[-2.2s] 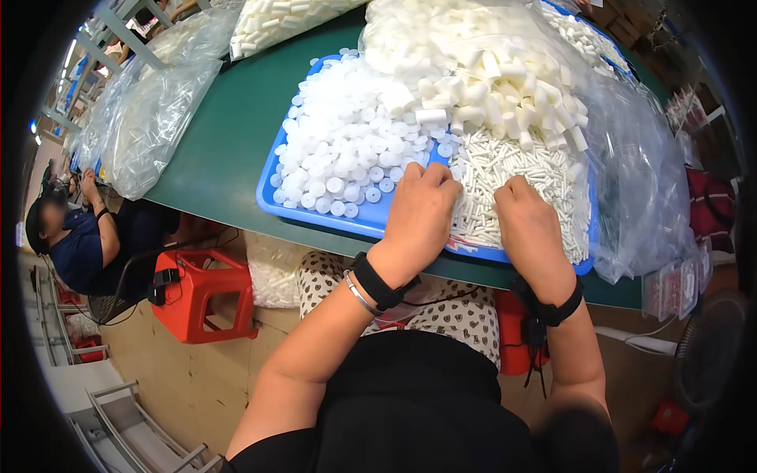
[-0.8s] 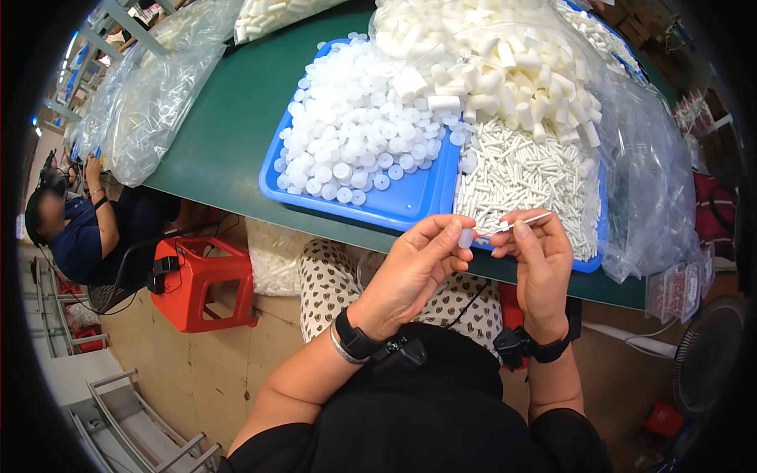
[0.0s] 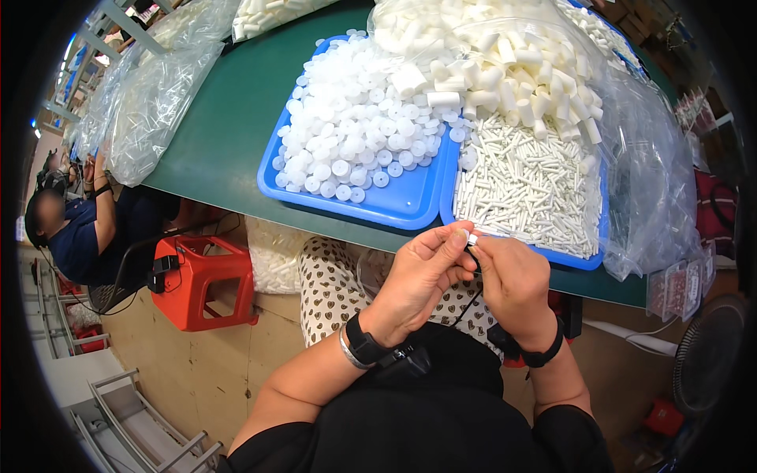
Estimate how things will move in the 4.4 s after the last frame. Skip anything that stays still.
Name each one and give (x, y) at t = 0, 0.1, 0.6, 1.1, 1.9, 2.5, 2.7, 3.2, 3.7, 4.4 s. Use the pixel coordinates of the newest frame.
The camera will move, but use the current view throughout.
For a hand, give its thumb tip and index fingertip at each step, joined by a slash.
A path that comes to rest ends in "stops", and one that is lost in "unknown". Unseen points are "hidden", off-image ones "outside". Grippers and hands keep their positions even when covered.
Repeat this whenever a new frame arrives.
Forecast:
translucent round plastic cap: (470, 239) (467, 238) (450, 234) (442, 230) (456, 228) (456, 237) (445, 228) (446, 232) (458, 251) (467, 252)
thin wired stem with white end: (477, 241) (475, 241) (458, 240) (463, 242) (467, 235) (464, 241) (463, 243) (461, 250) (463, 277) (480, 273)
white foam cylinder: hidden hidden hidden hidden hidden hidden hidden (587, 143) (478, 266) (471, 274)
small white sleeve tube: hidden hidden hidden hidden (473, 237) (469, 243) (467, 245) (464, 254) (465, 282) (483, 278)
left hand: (455, 233)/(471, 228) (455, 236)/(476, 233) (434, 224)/(452, 220) (429, 222)/(445, 212) (448, 229)/(460, 210) (446, 230)/(465, 223) (433, 223)/(452, 217) (428, 222)/(456, 219) (444, 243)/(470, 239) (455, 246)/(474, 243)
right hand: (483, 254)/(482, 241) (481, 257)/(479, 241) (477, 242)/(476, 227) (510, 209)/(510, 205) (480, 241)/(475, 240) (461, 255)/(469, 247) (548, 159)/(552, 147) (586, 157)/(580, 133) (485, 261)/(466, 254) (479, 270)/(478, 263)

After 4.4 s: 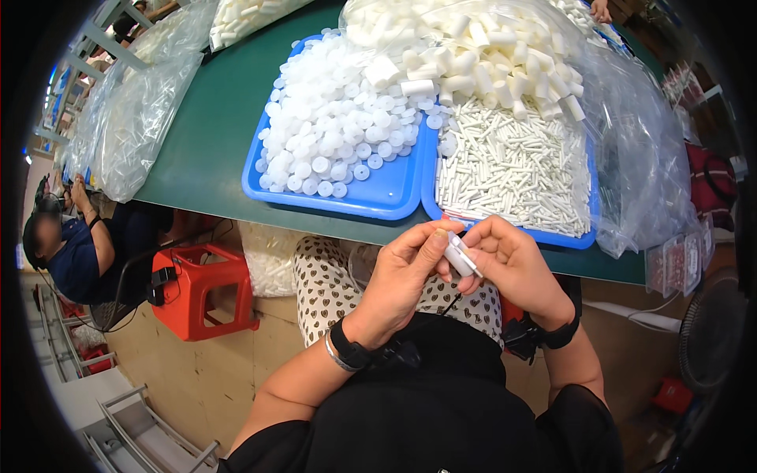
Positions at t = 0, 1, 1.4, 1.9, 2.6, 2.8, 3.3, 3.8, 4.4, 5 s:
translucent round plastic cap: (453, 239) (433, 254) (426, 246) (433, 265) (433, 257) (432, 262) (428, 260) (415, 260) stops
white foam cylinder: (459, 260) (455, 260) (451, 251) (450, 264) (448, 259) (444, 265) (440, 266) (428, 271) stops
left hand: (439, 233)/(459, 229) (457, 251)/(467, 254) (442, 231)/(458, 240) (462, 273)/(469, 241) (431, 242)/(463, 221) (427, 242)/(461, 221) (417, 242)/(457, 230) (393, 251)/(431, 228) (404, 238)/(447, 234) (407, 237)/(449, 237)
right hand: (466, 256)/(465, 249) (601, 166)/(606, 152) (482, 273)/(480, 245) (460, 278)/(457, 258) (445, 266)/(450, 247) (438, 268)/(443, 250) (431, 269)/(438, 250) (419, 277)/(421, 260) (437, 267)/(416, 278) (436, 265)/(418, 275)

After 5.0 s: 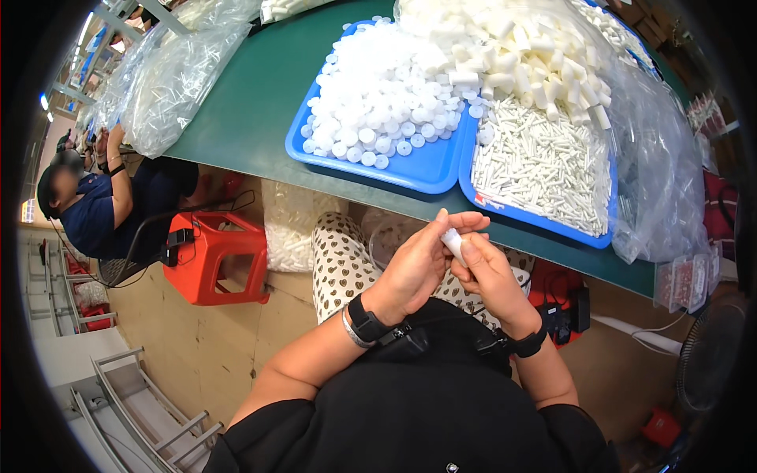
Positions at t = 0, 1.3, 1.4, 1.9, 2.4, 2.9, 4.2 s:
clear plastic box of red-tipped wires: (681, 284) (681, 284) (681, 284) (681, 284) (681, 284) (673, 283) (466, 269)
clear plastic box lid with label: (686, 281) (686, 281) (686, 281) (686, 281) (686, 281) (678, 283) (475, 270)
clear plastic tub: (393, 240) (404, 253) (408, 254) (387, 246) (440, 252) (440, 252) hidden
left hand: (441, 211)/(478, 218) (383, 227)/(386, 230) (392, 234)/(390, 236) (347, 226)/(348, 212) (328, 213)/(331, 212) (343, 201)/(344, 205) (428, 175)/(482, 197)
right hand: (466, 241)/(446, 251) (424, 273)/(430, 256) (435, 275)/(438, 261) (421, 281)/(424, 277) (472, 271)/(474, 268) (684, 302)/(678, 303) (492, 195)/(503, 171)

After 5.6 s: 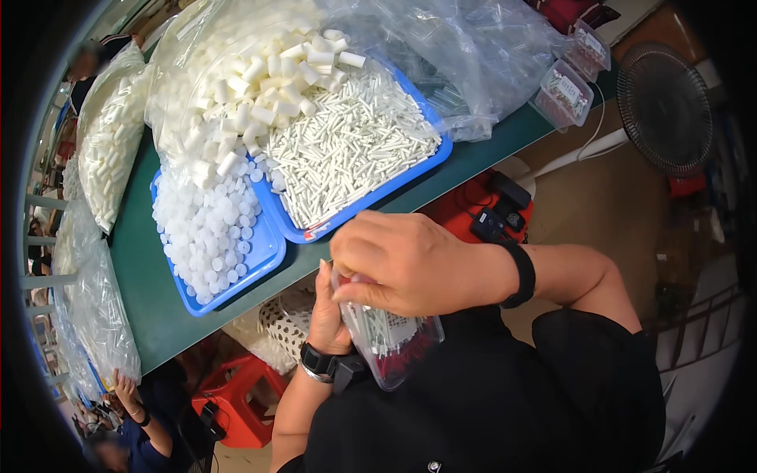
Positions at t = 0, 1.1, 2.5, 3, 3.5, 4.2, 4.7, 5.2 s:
clear plastic box of red-tipped wires: (388, 328) hidden (320, 256) (332, 139) (316, 180) (248, 179) (260, 154) (314, 103)
clear plastic box lid with label: (393, 324) (468, 248) hidden hidden hidden hidden hidden hidden
right hand: (347, 298)/(360, 268) (563, 206)/(573, 188) (375, 244)/(353, 224) (373, 100)/(360, 106) (335, 119)/(326, 122) (316, 206)/(298, 172) (350, 127)/(343, 124) (365, 82)/(361, 74)

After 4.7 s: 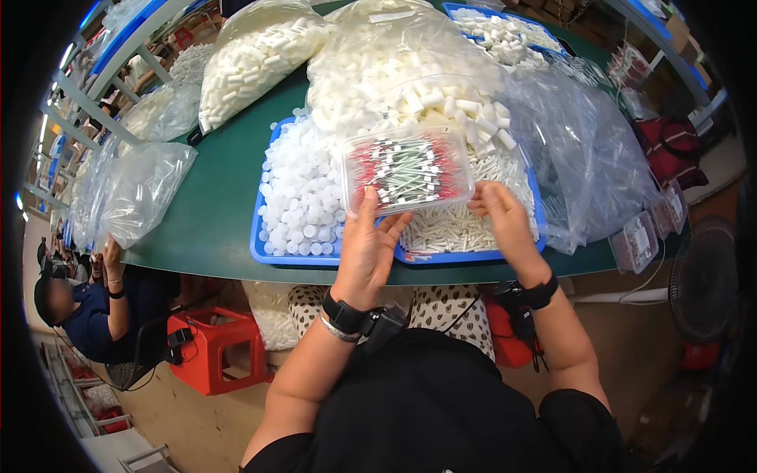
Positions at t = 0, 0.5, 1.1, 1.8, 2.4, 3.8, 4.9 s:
clear plastic box of red-tipped wires: (406, 171) (458, 155) (458, 164) stops
thin wired stem with white end: hidden hidden hidden hidden hidden (451, 229) (420, 267)
left hand: (371, 189)/(381, 181) (415, 177)/(403, 168) (415, 177)/(415, 169) (372, 211)/(373, 201) (342, 204)/(328, 187) (349, 205)/(342, 196) (380, 260)/(401, 252)
right hand: (481, 193)/(473, 185) (502, 161)/(500, 152) (496, 173)/(495, 166) (487, 217)/(479, 208) (465, 222)/(466, 216) (455, 233)/(457, 227) (435, 272)/(433, 265)

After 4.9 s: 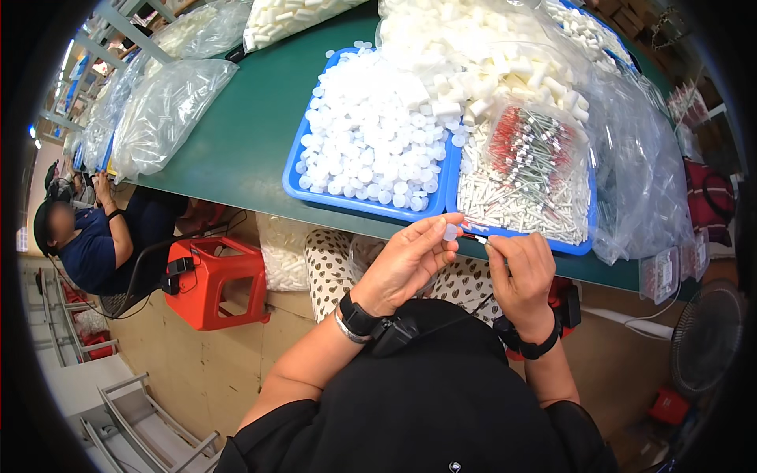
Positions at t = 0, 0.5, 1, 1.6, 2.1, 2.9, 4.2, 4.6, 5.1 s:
translucent round plastic cap: (451, 232) (467, 241) (469, 234) (445, 218) (433, 203) (440, 208) (457, 222) (457, 221) (465, 219)
thin wired stem with white end: (480, 239) (474, 247) (476, 239) (464, 236) (457, 213) (462, 218) (471, 238) (472, 238) (479, 237)
small white sleeve tube: hidden hidden hidden hidden (482, 220) (475, 222) (471, 238) (470, 236) (477, 235)
left hand: (439, 221)/(459, 217) (454, 231)/(471, 229) (458, 231)/(477, 227) (434, 210)/(452, 209) (421, 197)/(438, 191) (431, 203)/(443, 196) (449, 213)/(460, 210) (448, 210)/(459, 208) (454, 204)/(469, 206)
right hand: (493, 248)/(497, 240) (484, 254)/(486, 247) (479, 246)/(480, 243) (500, 207)/(493, 200) (486, 225)/(488, 213) (489, 232)/(490, 223) unknown

